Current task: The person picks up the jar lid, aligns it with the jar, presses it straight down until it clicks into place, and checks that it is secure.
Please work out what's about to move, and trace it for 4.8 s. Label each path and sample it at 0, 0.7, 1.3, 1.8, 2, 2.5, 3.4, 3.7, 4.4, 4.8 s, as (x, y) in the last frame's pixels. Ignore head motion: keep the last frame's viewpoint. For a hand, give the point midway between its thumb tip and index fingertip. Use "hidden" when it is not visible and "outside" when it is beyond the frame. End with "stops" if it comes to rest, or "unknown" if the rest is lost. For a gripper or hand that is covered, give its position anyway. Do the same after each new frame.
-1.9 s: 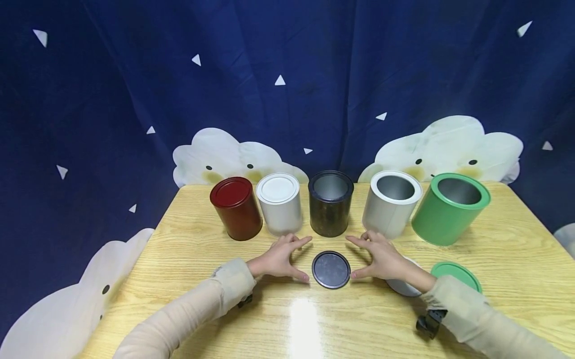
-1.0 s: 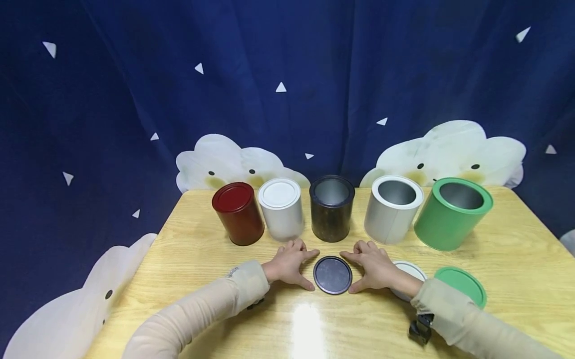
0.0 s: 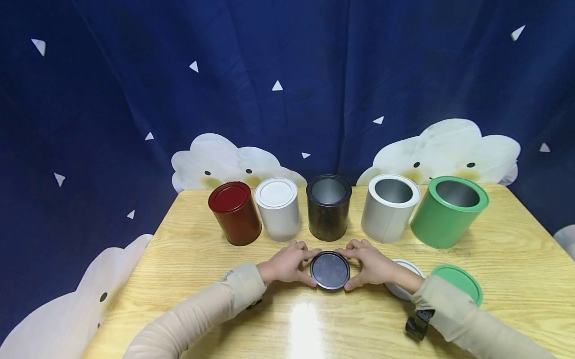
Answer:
black round lid: (330, 270) (330, 264) (331, 260) (332, 254) (331, 250) (332, 242) (336, 227) (335, 217) (332, 191) (330, 186)
left hand: (322, 268) (321, 262) (322, 257) (322, 250) (321, 247) (319, 239) (323, 227) (323, 217) (320, 191) (319, 185)
right hand: (342, 270) (343, 263) (344, 259) (346, 252) (345, 249) (346, 240) (350, 226) (351, 217) (346, 192) (343, 185)

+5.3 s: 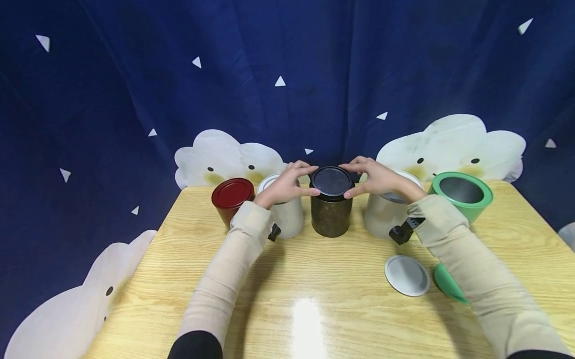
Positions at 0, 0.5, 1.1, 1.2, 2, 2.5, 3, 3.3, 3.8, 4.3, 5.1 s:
left hand: (321, 180) (322, 182) (322, 181) (322, 180) (323, 180) (330, 196) (342, 219) (345, 229) (352, 246) (362, 251) (381, 257)
right hand: (345, 181) (345, 183) (346, 183) (346, 183) (347, 181) (369, 196) (385, 213) (394, 226) (411, 247) (418, 258) (422, 268)

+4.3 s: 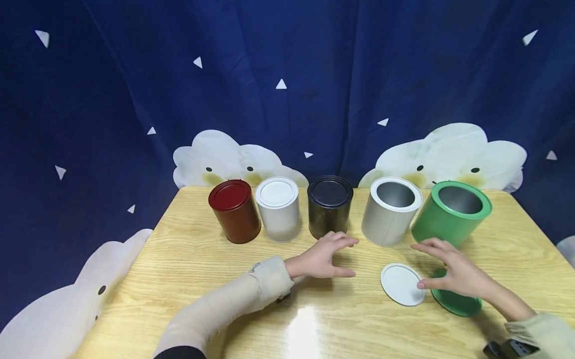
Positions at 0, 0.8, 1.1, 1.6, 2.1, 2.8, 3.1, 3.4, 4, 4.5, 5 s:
white round lid: (402, 284) (402, 284) (402, 284) (399, 281) (398, 280) (403, 277) (403, 275) (402, 272) (402, 265) (404, 257) (406, 246)
left hand: (359, 257) (378, 264) (386, 269) (388, 277) (388, 279) (391, 274) (392, 270) (391, 268) (389, 262) (390, 253) (391, 242)
right hand: (415, 267) (418, 276) (418, 280) (411, 280) (409, 280) (414, 278) (414, 275) (415, 273) (416, 267) (419, 258) (421, 248)

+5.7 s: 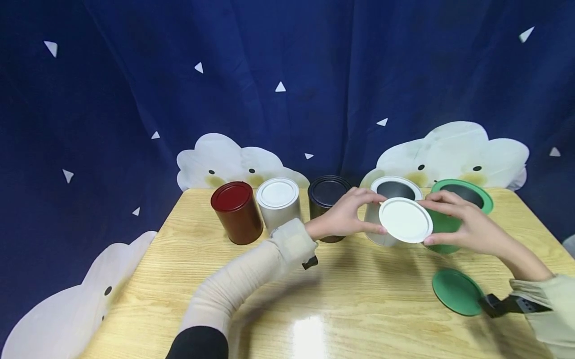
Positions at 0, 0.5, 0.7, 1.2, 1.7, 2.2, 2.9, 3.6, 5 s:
white round lid: (405, 220) (405, 207) (405, 202) (403, 193) (400, 186) (396, 190) (394, 192) stops
left hand: (387, 217) (387, 205) (389, 201) (389, 192) (388, 184) (388, 188) stops
right hand: (422, 225) (423, 210) (423, 206) (420, 195) (416, 189) (413, 191) (412, 192) (407, 193) (406, 193)

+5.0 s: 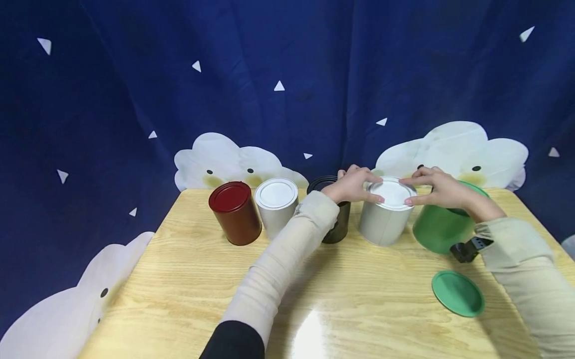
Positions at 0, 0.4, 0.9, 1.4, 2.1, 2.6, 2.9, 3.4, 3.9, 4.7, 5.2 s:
green round lid: (457, 293) (457, 293) (457, 293) (457, 293) (457, 293) (457, 293) (457, 293) (457, 293) (458, 294) (459, 290) (466, 284)
left hand: (385, 191) (388, 186) (397, 193) (419, 213) (444, 251) (443, 267) (443, 269) (446, 276) (447, 284) (448, 280) (454, 275)
right hand: (405, 193) (410, 189) (428, 199) (461, 219) (487, 254) (477, 273) (476, 278) (470, 280) (471, 287) (471, 287) (479, 281)

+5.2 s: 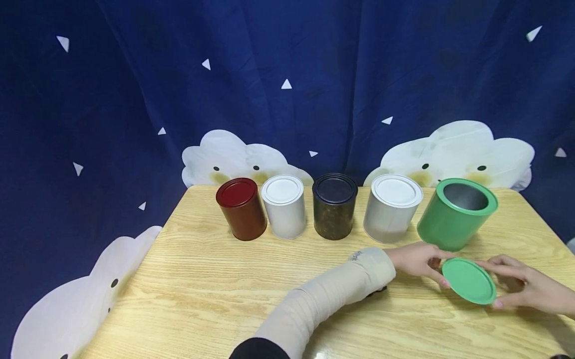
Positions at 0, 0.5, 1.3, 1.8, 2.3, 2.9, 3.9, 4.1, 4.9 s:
green round lid: (469, 280) (471, 273) (477, 258) (485, 243) (492, 223) (488, 205) (474, 190) (470, 192) (466, 195)
left hand: (458, 272) (455, 263) (458, 251) (466, 236) (472, 216) (468, 200) (461, 188) (458, 191) (455, 195)
right hand: (483, 279) (484, 271) (490, 256) (497, 244) (504, 223) (501, 202) (488, 191) (486, 192) (482, 193)

